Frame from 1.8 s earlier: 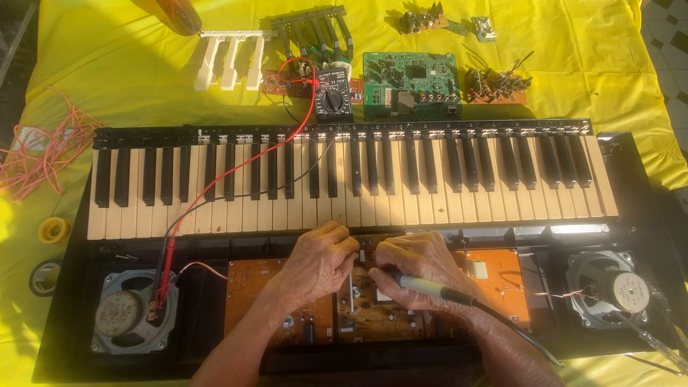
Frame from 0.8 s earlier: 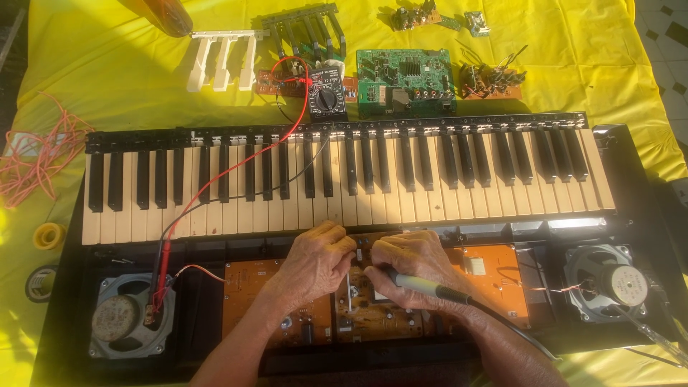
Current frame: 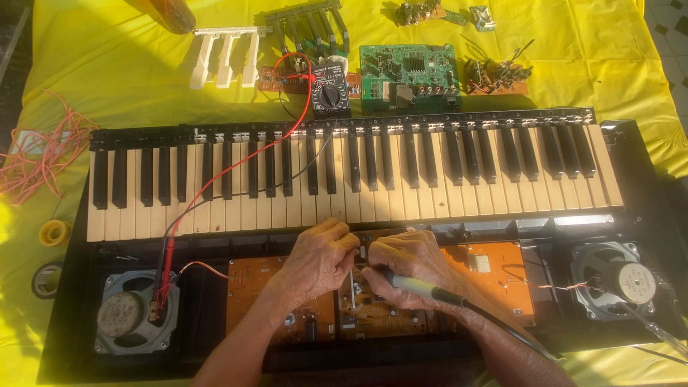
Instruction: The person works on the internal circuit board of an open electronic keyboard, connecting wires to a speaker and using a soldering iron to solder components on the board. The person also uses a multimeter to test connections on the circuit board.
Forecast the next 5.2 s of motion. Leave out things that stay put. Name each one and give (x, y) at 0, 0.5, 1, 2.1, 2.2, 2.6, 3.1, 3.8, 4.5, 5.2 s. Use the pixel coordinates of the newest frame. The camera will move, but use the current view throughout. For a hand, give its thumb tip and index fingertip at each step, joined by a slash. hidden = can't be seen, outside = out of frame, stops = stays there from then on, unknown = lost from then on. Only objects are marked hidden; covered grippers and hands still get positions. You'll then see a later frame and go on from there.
soldering iron with white and black handle: (406, 283) (411, 281) (402, 283) (410, 277) (405, 282) (402, 286) (399, 286) (400, 287) (391, 295) (394, 292)
right hand: (369, 265)/(386, 278) (370, 273)/(395, 284) (363, 278)/(389, 285) (372, 278)/(398, 287) (369, 282)/(394, 289) (366, 286)/(390, 292) (364, 287)/(388, 293) stops

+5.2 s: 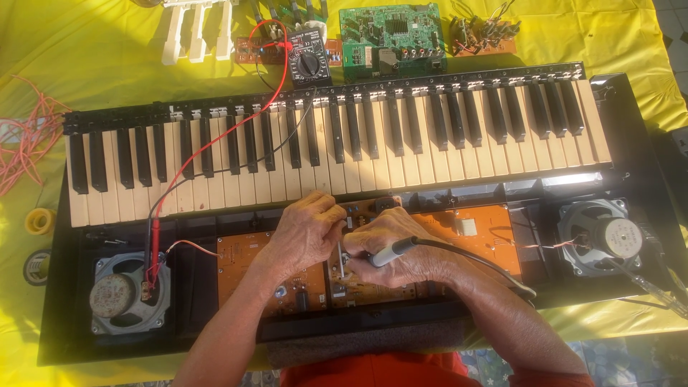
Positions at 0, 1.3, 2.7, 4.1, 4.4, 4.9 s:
soldering iron with white and black handle: (382, 257) (370, 273) (377, 267) (370, 290) (367, 303) (368, 293)
right hand: (351, 258)/(375, 263) (346, 268)/(367, 276) (346, 265)/(371, 271) (333, 281)/(353, 287) (334, 280)/(352, 291) (332, 284)/(346, 288)

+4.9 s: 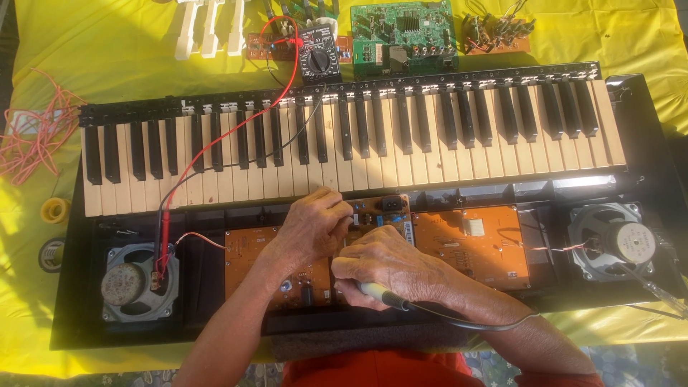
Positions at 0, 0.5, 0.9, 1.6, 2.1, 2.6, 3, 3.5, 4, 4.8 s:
soldering iron with white and black handle: (373, 290) (371, 294) (366, 310) (368, 304) (366, 294) (461, 254) outside outside outside outside
right hand: (338, 281)/(352, 285) (334, 284)/(348, 286) (332, 285)/(351, 291) (345, 283)/(349, 293) (334, 312)/(351, 282) (414, 274)/(418, 259) outside outside outside outside

